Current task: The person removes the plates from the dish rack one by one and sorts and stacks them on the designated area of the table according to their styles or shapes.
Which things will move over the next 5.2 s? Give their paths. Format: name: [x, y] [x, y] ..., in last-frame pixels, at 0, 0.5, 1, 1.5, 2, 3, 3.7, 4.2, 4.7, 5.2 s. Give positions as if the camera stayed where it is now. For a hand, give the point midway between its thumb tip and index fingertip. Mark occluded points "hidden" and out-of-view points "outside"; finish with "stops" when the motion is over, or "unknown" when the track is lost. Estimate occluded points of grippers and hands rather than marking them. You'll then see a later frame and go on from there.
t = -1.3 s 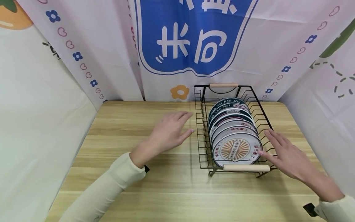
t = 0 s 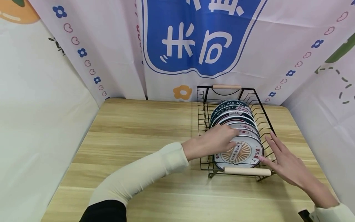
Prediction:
white plate with orange sunburst: [239, 153] [238, 152] [238, 152] [237, 145] [232, 130] [172, 98] [171, 114] [173, 114] [176, 116] [174, 118]
left hand: [232, 140] [229, 140] [227, 139] [222, 134] [212, 122] [153, 97] [156, 115] [156, 117] [156, 122] [148, 115]

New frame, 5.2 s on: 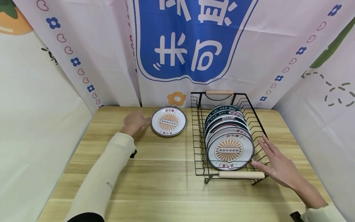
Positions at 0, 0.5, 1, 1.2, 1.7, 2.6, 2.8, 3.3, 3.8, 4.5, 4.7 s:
white plate with orange sunburst: [230, 151] [230, 151] [230, 151] [230, 151] [230, 151] [229, 151] [229, 151] [229, 151] [229, 145] [227, 124] [217, 113]
left hand: [142, 122] [157, 114] [184, 115] [194, 120] [218, 139] [221, 139] [219, 139] [213, 141] [214, 135] [207, 117] [196, 107]

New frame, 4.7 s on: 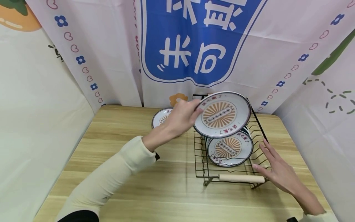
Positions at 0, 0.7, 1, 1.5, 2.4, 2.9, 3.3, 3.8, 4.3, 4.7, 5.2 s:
white plate with orange sunburst: [221, 115] [180, 99] [171, 105] [166, 115] [167, 120] [170, 120] [172, 121] [173, 121] stops
left hand: [199, 109] [158, 99] [150, 104] [148, 115] [148, 122] [150, 123] [150, 124] [151, 124] [150, 122] [159, 113] [187, 114]

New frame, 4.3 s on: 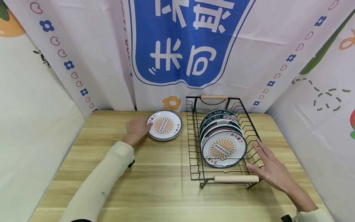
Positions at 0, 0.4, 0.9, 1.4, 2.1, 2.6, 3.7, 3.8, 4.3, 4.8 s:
white plate with orange sunburst: [224, 149] [224, 149] [224, 149] [224, 149] [224, 149] [224, 149] [224, 141] [224, 140] [220, 126] [200, 103]
left hand: [144, 126] [152, 117] [180, 117] [207, 133] [215, 137] [215, 137] [213, 130] [212, 128] [204, 116] [179, 96]

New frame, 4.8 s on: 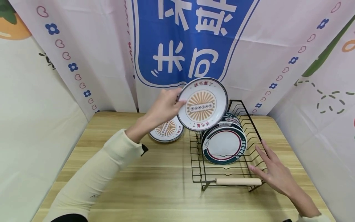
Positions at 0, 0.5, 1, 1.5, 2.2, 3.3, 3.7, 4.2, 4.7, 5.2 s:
white plate with orange sunburst: [202, 105] [174, 97] [159, 105] [158, 117] [163, 124] [166, 127] stops
left hand: [182, 98] [154, 94] [139, 103] [140, 118] [146, 125] [146, 130] [147, 131] [146, 130] [154, 117] [181, 117]

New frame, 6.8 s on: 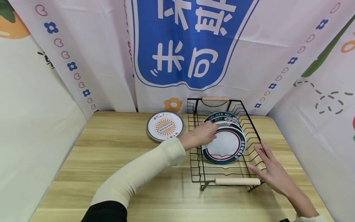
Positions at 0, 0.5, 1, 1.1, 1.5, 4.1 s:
white plate with green and red rim: [223, 144] [223, 145] [223, 142] [223, 140] [218, 129] [115, 127]
left hand: [212, 135] [209, 137] [207, 135] [206, 134] [196, 125] [98, 134]

